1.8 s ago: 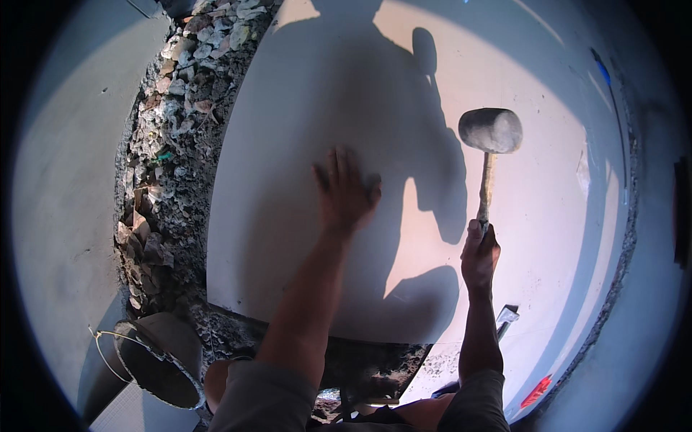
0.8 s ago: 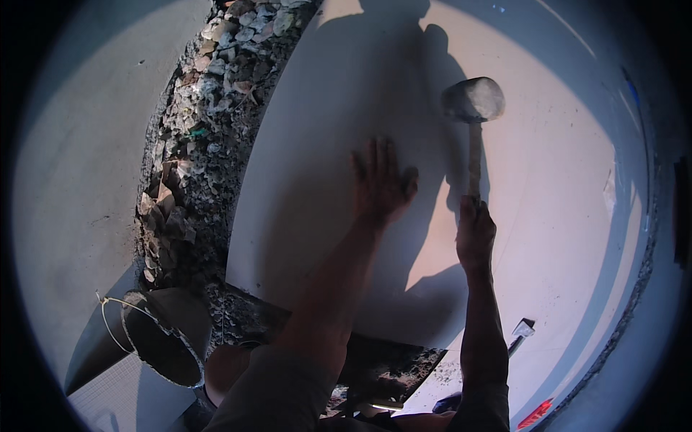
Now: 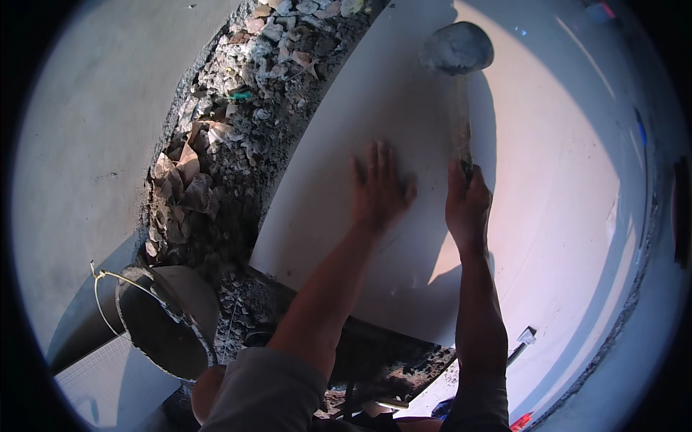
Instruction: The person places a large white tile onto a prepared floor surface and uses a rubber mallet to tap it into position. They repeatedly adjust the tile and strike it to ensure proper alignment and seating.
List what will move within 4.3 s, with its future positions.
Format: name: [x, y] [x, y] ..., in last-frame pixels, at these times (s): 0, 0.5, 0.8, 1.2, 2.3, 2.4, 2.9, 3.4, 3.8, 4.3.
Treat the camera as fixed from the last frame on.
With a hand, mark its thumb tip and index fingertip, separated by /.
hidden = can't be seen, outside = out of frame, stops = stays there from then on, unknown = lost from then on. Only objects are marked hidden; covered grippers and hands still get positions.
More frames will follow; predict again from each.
rubber mallet with wooden handle: [458, 81] [481, 188] [492, 277] [503, 277] [478, 365] [479, 361] [481, 372] stops
steel trowel with wooden handle: [387, 403] [387, 403] [387, 403] [387, 403] [387, 403] [387, 403] [387, 403] [364, 393] [308, 342] [291, 305]
left hand: [411, 182]/[385, 149] [412, 182]/[388, 145] [428, 195]/[410, 153] [448, 255]/[449, 219] [448, 347]/[468, 329] [445, 347]/[463, 330] [194, 396]/[170, 350] [230, 370]/[214, 357] [232, 359]/[216, 350] [225, 366]/[212, 358]
right hand: [446, 171]/[451, 179] [460, 239]/[460, 248] [455, 327]/[461, 329] [460, 319]/[463, 323] [450, 386]/[454, 389] [452, 383]/[457, 387] [421, 392]/[435, 384] [385, 408]/[392, 399] [365, 370]/[377, 360] [333, 327]/[342, 313]

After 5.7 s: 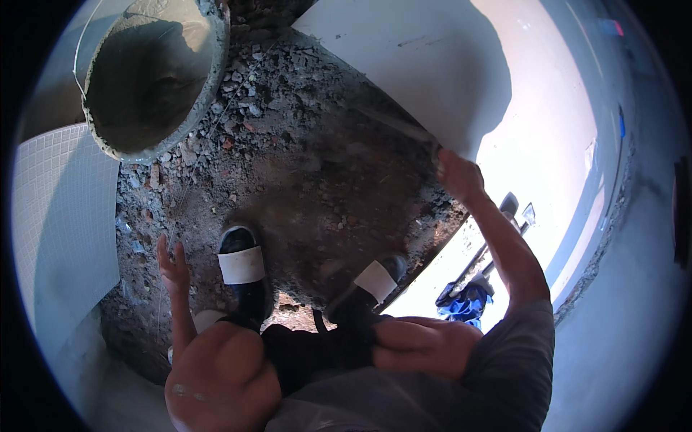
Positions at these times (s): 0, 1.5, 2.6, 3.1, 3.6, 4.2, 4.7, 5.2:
rubber mallet with wooden handle: [492, 242] [492, 242] [492, 242] [492, 242] [492, 242] [492, 242] [416, 171] [396, 161]
steel trowel with wooden handle: [402, 127] [465, 192] [357, 88] [443, 245] [397, 266] stops
left hand: [177, 244]/[163, 234] [171, 234]/[158, 222] [181, 266]/[167, 256] [176, 243]/[164, 228] [306, 106]/[322, 95] [362, 88]/[375, 72] [361, 88]/[372, 70] [354, 85]/[369, 68]
right hand: [439, 171]/[441, 160] [486, 232]/[483, 230] [387, 130]/[393, 120] [450, 251]/[449, 248] [473, 256]/[487, 257] [490, 251]/[492, 254] [418, 189]/[428, 185] [405, 169]/[412, 170]

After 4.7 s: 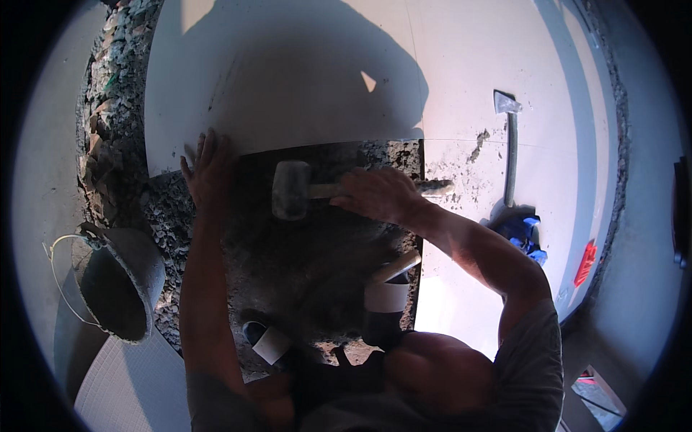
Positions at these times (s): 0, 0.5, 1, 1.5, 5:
rubber mallet with wooden handle: [316, 191] [292, 200] [413, 216] [457, 211] hidden
left hand: [232, 158]/[225, 138] [228, 159]/[223, 137] [373, 159]/[367, 115] [420, 172]/[417, 135] outside
right hand: [333, 204]/[349, 185] [308, 197]/[324, 183] [420, 242]/[427, 237] [452, 227]/[458, 215] [427, 24]/[460, 24]

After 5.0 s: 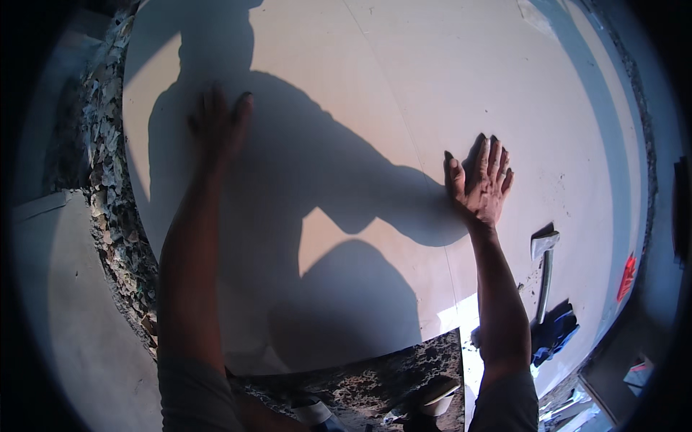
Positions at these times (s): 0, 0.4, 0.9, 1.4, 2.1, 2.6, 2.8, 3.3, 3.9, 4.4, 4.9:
left hand: [255, 98]/[219, 80] [397, 53]/[361, 17] [393, 54]/[361, 28] [391, 46]/[352, 16] [389, 48]/[352, 27] [384, 45]/[351, 38] [379, 43]/[347, 34] [387, 43]/[353, 18] [392, 54]/[366, 31] [426, 209]/[421, 174] [434, 204]/[425, 169]

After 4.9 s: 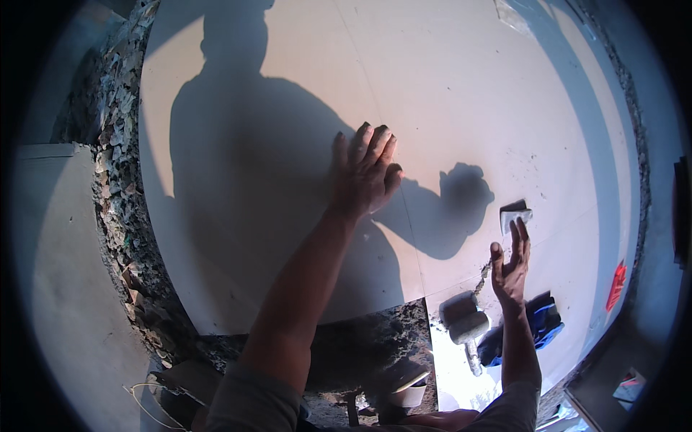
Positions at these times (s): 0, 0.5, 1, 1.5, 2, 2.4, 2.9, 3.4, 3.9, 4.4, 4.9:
rubber mallet with wooden handle: [469, 337] [470, 334] [468, 20] [428, 17] outside outside outside [402, 5] [444, 57] [437, 63] [267, 196]
left hand: [398, 173]/[391, 140] [389, 133]/[376, 102] [397, 99]/[370, 65] [397, 100]/[371, 66] [397, 100]/[371, 67] [397, 100]/[370, 66] [390, 54]/[357, 26] [391, 55]/[355, 27] [404, 115]/[380, 78] [297, 251]/[253, 210] [291, 245]/[248, 201]
right hand: [491, 247]/[508, 223] [473, 352]/[478, 351] [469, 114]/[477, 117] [452, 89]/[462, 105] [467, 58]/[475, 79] [413, 13]/[425, 32] [407, 15]/[421, 31] [428, 55]/[436, 74] [444, 102]/[443, 125] [443, 105]/[447, 120] [330, 246]/[342, 239]

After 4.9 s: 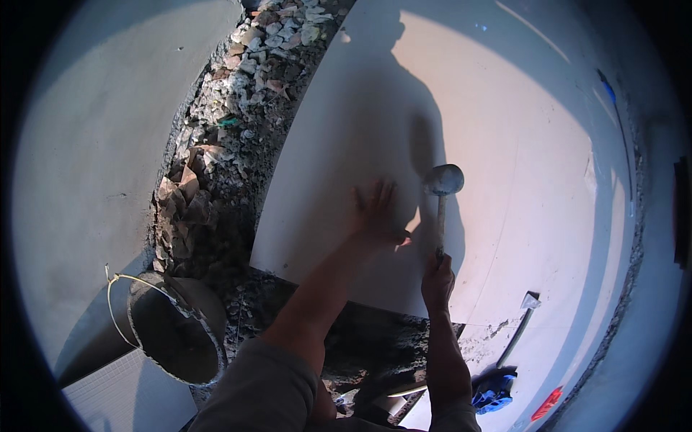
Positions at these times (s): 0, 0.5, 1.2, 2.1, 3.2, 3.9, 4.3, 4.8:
rubber mallet with wooden handle: [442, 200] [402, 180] [387, 255] [367, 258] [354, 231] [378, 272] [364, 260] [370, 227]
left hand: [404, 240]/[392, 186] [363, 225]/[340, 172] [340, 271]/[311, 235] [329, 278]/[289, 245] [329, 277]/[290, 243] [325, 273]/[286, 241] [318, 272]/[283, 240] [328, 265]/[300, 227]
right hand: [432, 257]/[440, 257] [394, 243]/[405, 243] [386, 314]/[394, 308] [365, 300]/[376, 293] [348, 282]/[359, 280] [373, 318]/[385, 316] [362, 300]/[373, 298] [370, 294]/[381, 291]

